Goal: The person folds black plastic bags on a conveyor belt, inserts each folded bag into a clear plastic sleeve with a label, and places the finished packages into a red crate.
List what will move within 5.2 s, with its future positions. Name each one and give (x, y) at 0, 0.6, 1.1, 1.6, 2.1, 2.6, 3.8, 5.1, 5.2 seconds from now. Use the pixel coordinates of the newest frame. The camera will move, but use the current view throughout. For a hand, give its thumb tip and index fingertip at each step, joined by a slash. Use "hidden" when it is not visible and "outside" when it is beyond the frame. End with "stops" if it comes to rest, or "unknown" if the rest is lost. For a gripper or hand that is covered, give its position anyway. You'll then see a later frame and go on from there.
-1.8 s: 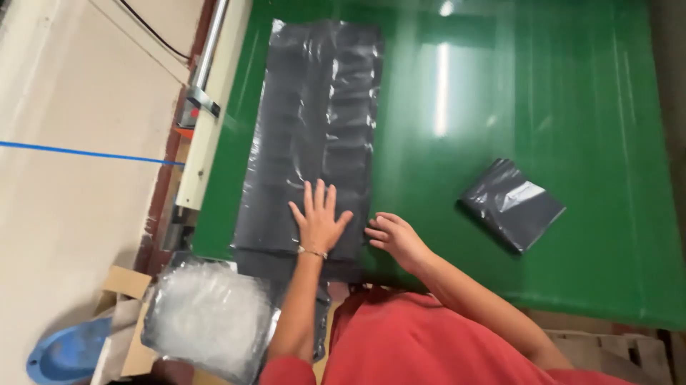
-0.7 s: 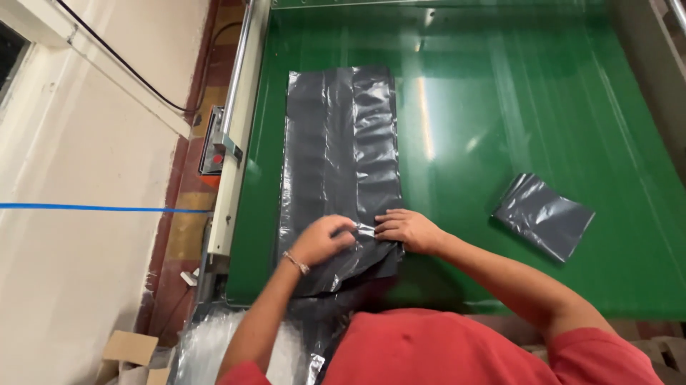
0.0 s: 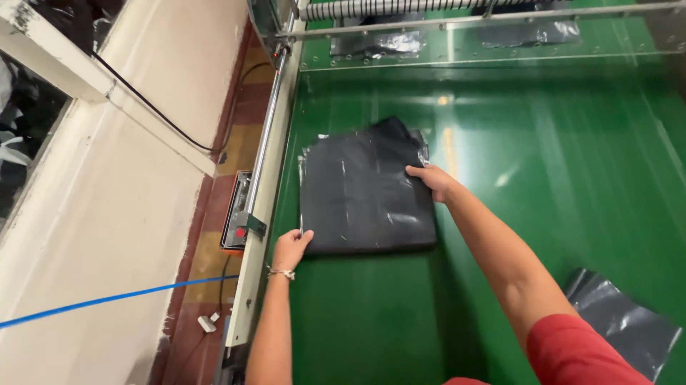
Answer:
black plastic bag: (367, 190) (379, 205) (385, 244) (385, 254) (388, 257) (385, 258) (394, 300) stops
left hand: (314, 233)/(308, 235) (318, 240)/(315, 240) (328, 297)/(326, 295) (331, 317)/(323, 306) (424, 290)/(401, 257) (420, 284)/(398, 256) (322, 259)/(338, 267) (338, 345)/(346, 335) (337, 346)/(344, 337)
right hand: (402, 168)/(406, 171) (428, 243)/(433, 238) (452, 276)/(458, 270) (449, 273)/(456, 270) (435, 243)/(447, 230) (411, 211)/(431, 182) (454, 311)/(448, 313) (469, 329)/(457, 317) (468, 329)/(458, 316)

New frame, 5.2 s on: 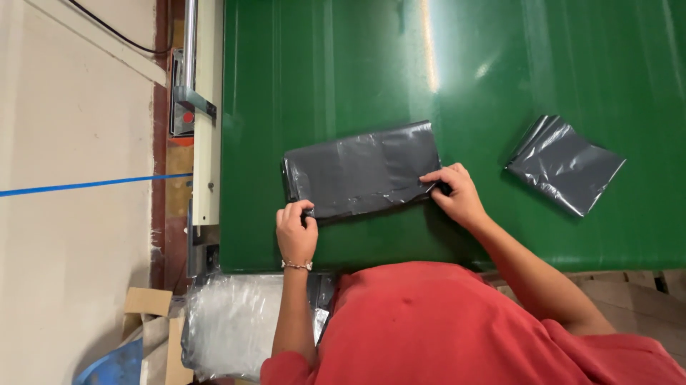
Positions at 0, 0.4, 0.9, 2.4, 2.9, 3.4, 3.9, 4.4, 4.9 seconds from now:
black plastic bag: (362, 171) (361, 154) (358, 142) (357, 151) (358, 173) (359, 171) (364, 174) (369, 173) (391, 190)
left hand: (306, 220)/(311, 210) (280, 131)/(281, 116) (320, 156)/(307, 126) (273, 120)/(321, 131) (308, 160)/(293, 157) (299, 171)/(284, 158) (370, 182)/(353, 148) (331, 225)/(324, 227) (358, 196)/(351, 196)
right hand: (434, 191)/(423, 179) (425, 81)/(417, 78) (389, 118)/(387, 92) (402, 105)/(402, 84) (422, 176)/(417, 177) (433, 190)/(418, 168) (349, 182)/(358, 137) (363, 238)/(345, 200) (416, 195)/(410, 202)

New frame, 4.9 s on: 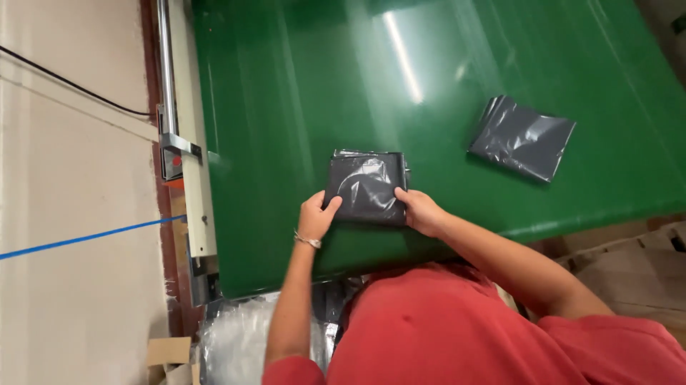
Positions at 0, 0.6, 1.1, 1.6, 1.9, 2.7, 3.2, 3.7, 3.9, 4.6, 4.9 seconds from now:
black plastic bag: (368, 188) (400, 183) (539, 125) (534, 133) (532, 127) (518, 151) (518, 151) (517, 148) (520, 145) (524, 144) (524, 150)
folded black plastic bag: (522, 139) (522, 139) (529, 134) hidden hidden hidden hidden (513, 150) (519, 150) (520, 152) (520, 156)
clear plastic sleeve: hidden hidden hidden hidden hidden hidden hidden (236, 301) (339, 186) (396, 164) (379, 162)
left hand: (339, 199)/(334, 201) (377, 188)/(365, 178) (516, 92)/(493, 102) (519, 110)/(496, 94) (515, 112)/(496, 111) (312, 328)/(309, 327) (289, 355)/(290, 352) (278, 284)/(286, 284) (372, 188)/(373, 189) (406, 181)/(393, 163) (409, 189)/(400, 177)
right hand: (390, 188)/(386, 195) (420, 189)/(416, 187) (587, 115)/(599, 98) (560, 131)/(566, 97) (506, 161)/(520, 118) (383, 242)/(372, 238) (319, 341)/(314, 342) (528, 141)/(525, 103) (535, 148)/(541, 126) (531, 138)/(542, 139) (530, 142)/(531, 140)

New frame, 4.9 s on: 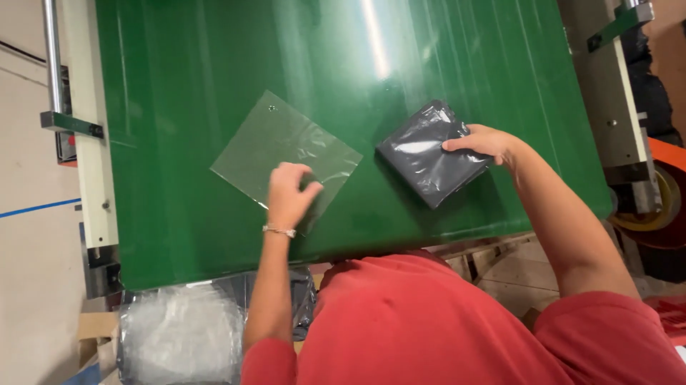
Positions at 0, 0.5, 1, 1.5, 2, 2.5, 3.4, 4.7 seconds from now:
black plastic bag: (434, 154) (403, 176) (406, 172) (374, 212) (343, 215) (331, 234) (335, 208) (309, 195)
folded black plastic bag: (432, 159) (397, 198) (404, 179) hidden hidden hidden hidden hidden
clear plastic sleeve: (285, 158) (281, 160) (283, 158) (284, 162) (286, 160) (280, 161) (310, 179) (294, 211)
left hand: (321, 187)/(312, 174) (332, 141)/(378, 158) (347, 185)/(339, 180) (314, 182)/(312, 183) (328, 175)/(324, 175) (348, 163)/(342, 169) (293, 215)/(279, 214) (184, 272)/(171, 276)
right hand: (437, 149)/(443, 144) (415, 198)/(403, 189) (427, 189)/(436, 162) (381, 216)/(390, 206) (347, 218)/(353, 201) (332, 220)/(337, 200) (366, 184)/(365, 187) (355, 175)/(353, 177)

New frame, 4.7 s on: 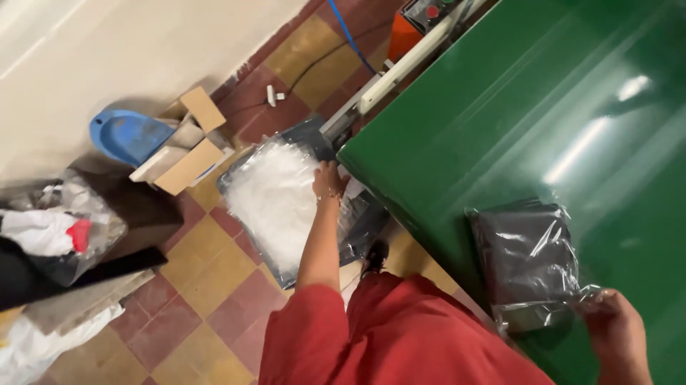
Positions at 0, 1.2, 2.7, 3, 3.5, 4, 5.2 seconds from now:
black plastic bag: (525, 257) (565, 275) (562, 252) (557, 275) (573, 321) outside outside
clear plastic sleeve: (525, 265) (571, 283) (569, 264) (564, 278) (583, 321) outside outside
white paper label: hidden (563, 356) (541, 239) (536, 251) (561, 304) outside outside
left hand: (350, 176)/(336, 166) (573, 348)/(559, 337) (593, 332)/(581, 310) (587, 288)/(605, 269) (622, 365)/(610, 348) outside unknown
right hand: (598, 299)/(597, 300) (569, 360)/(575, 365) (534, 248)/(534, 228) (585, 313)/(547, 282) (557, 359)/(591, 363) outside outside

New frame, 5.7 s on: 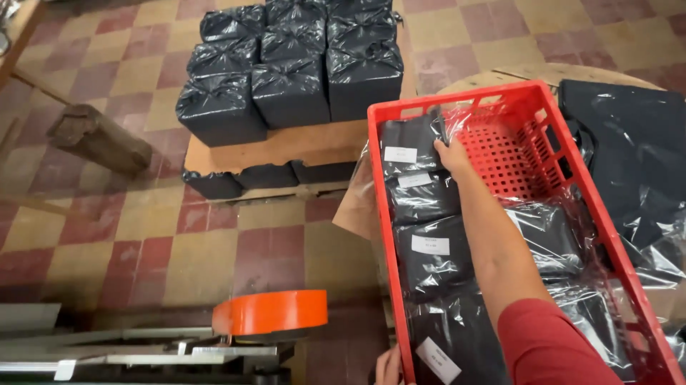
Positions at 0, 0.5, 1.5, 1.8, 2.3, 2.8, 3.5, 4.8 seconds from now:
left hand: (411, 378)/(403, 344) outside/(392, 355) outside outside outside outside outside outside
right hand: (436, 141)/(440, 140) (417, 204)/(411, 191) outside outside outside outside outside outside

